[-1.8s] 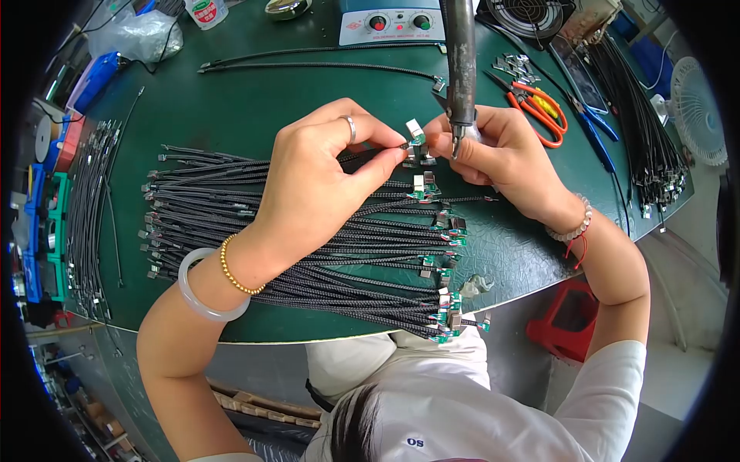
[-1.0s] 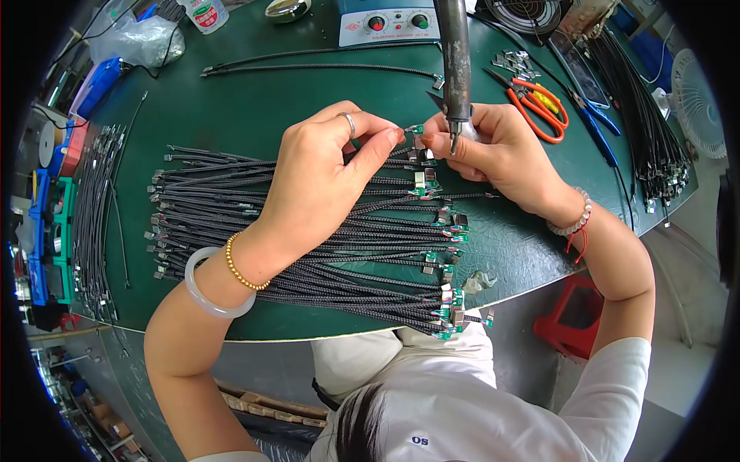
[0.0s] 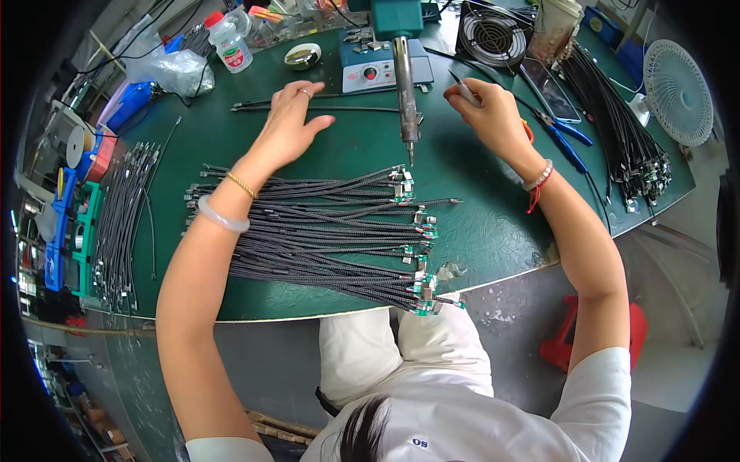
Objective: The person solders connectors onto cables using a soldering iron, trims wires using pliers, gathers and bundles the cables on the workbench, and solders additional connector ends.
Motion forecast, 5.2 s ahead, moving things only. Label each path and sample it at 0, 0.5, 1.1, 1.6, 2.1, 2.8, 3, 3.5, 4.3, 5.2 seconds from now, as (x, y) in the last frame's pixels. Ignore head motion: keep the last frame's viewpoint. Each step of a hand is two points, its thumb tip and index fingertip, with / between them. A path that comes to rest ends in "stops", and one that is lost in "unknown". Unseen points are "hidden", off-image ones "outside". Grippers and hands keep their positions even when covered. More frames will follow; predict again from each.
craft knife with white wrapped handle: (466, 92) (444, 111) (432, 117) (437, 136) (448, 140) (450, 135) (449, 134) (450, 142) (455, 139) (497, 131)
large bundle of black braided cables: (310, 233) (310, 233) (310, 233) (310, 233) (310, 233) (310, 233) (310, 233) (310, 233) (310, 233) (287, 244)
black braided cable with connector: (330, 109) (322, 133) (317, 140) (308, 166) (313, 173) (313, 179) (314, 179) (308, 183) hidden hidden
black braided cable with connector: (330, 96) (323, 128) (317, 134) (309, 159) (311, 167) (312, 171) (313, 170) (307, 173) (304, 174) (274, 207)
left hand: (327, 117)/(320, 91) (298, 136)/(295, 129) (342, 135)/(344, 131) (366, 155)/(361, 154) (365, 152)/(366, 155) (372, 168)/(369, 164) (371, 164)/(368, 161) (368, 167)/(366, 161) (371, 169)/(368, 162) (331, 204)/(335, 196)
right hand: (452, 97)/(451, 97) (429, 123)/(430, 111) (413, 128)/(408, 125) (407, 152)/(404, 150) (404, 155)/(405, 156) (410, 149)/(400, 137) (409, 150)/(402, 140) (408, 153)/(402, 149) (410, 141)/(398, 135) (493, 156)/(492, 123)

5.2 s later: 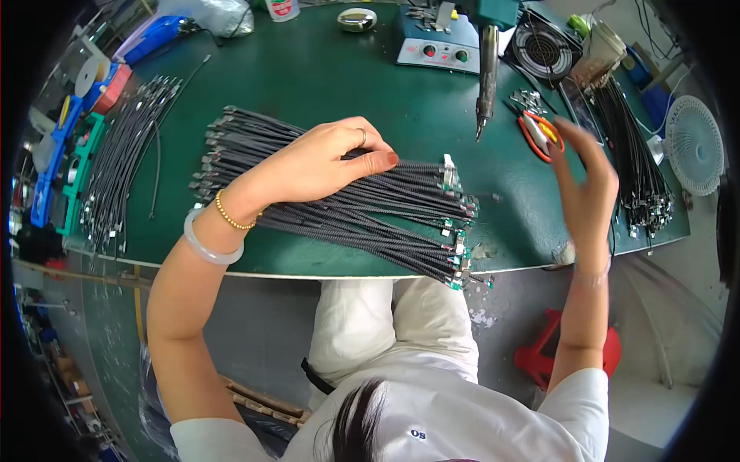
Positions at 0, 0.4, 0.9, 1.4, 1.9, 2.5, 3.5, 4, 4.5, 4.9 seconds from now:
large bundle of black braided cables: (333, 194) (305, 181) (280, 206) (140, 123) (280, 100) (178, 128) (122, 88) hidden (214, 188) (243, 119)
black braided cable with bare end: (373, 212) (373, 212) (373, 212) (373, 212) (373, 212) (88, 210) hidden hidden hidden hidden
left hand: (390, 162)/(387, 156) (212, 172)/(235, 165) (204, 285)/(210, 266) (64, 113)/(117, 63) (199, 299)/(190, 292) (99, 239)/(122, 182) unknown
right hand: (546, 154)/(550, 125) (305, 262)/(328, 138) (359, 281)/(330, 210) (168, 196)/(178, 158) (233, 149)/(238, 136) (182, 261)/(196, 238) (192, 213)/(191, 186) (255, 144)/(282, 65) (308, 275)/(340, 192) (421, 290)/(459, 229)

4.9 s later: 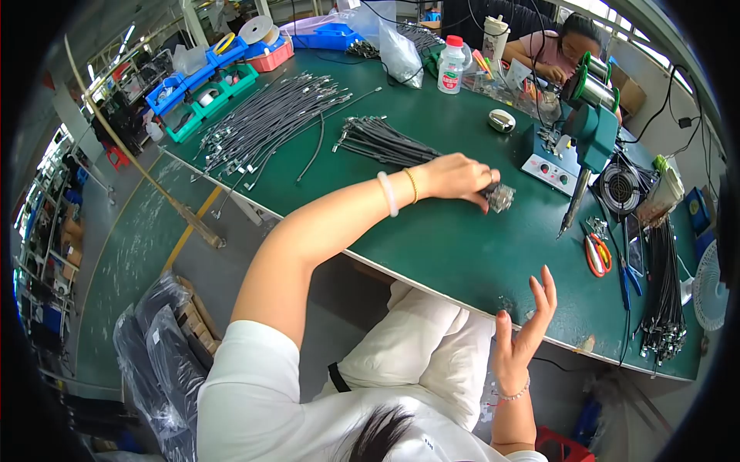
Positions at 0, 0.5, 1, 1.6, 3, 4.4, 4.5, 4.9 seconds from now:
craft knife with white wrapped handle: (593, 254) (593, 254) hidden hidden hidden (578, 217) (578, 222) (576, 243)
large bundle of black braided cables: (419, 158) (440, 160) (456, 161) stops
left hand: (484, 211)/(488, 181) (467, 183)/(474, 156) (486, 190)/(500, 173) (472, 193)/(485, 185) (468, 247)/(481, 240) (514, 207)/(511, 206) (513, 211)/(511, 211) (521, 219)/(518, 217)
right hand: (501, 310)/(535, 280) (563, 333)/(585, 310) (597, 237)/(603, 215) (593, 225)/(596, 211) (597, 237)/(599, 229) (583, 201)/(579, 208) (583, 204)/(577, 214) (576, 218)/(566, 224)

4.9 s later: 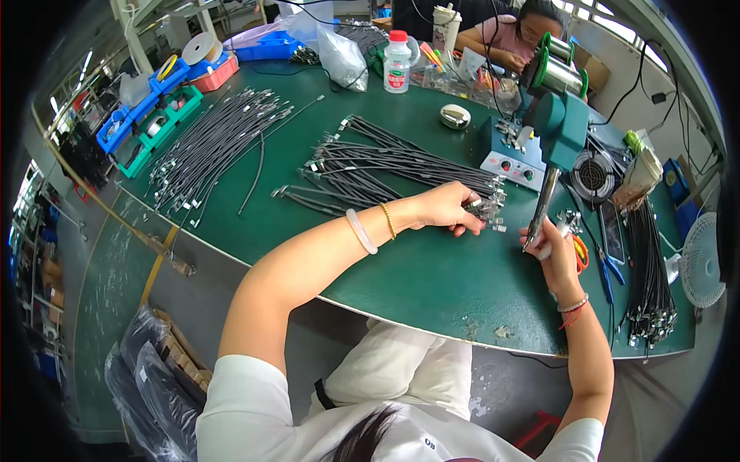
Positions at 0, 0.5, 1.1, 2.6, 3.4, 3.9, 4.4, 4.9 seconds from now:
craft knife with white wrapped handle: (547, 245) (543, 236) (541, 237) (539, 238) (538, 239) (539, 239) (535, 238) (532, 240)
small bunch of black braided cables: (387, 208) (447, 237) (455, 245) stops
left hand: (481, 229)/(478, 227) (495, 236)/(490, 235) (500, 241)/(495, 241) stops
right hand: (546, 219)/(534, 226) (521, 241)/(512, 239) (521, 238)/(515, 247) (521, 238)/(514, 242) (516, 241)/(514, 246) (515, 244)/(515, 245) (513, 243)/(511, 243) (513, 243)/(507, 243)

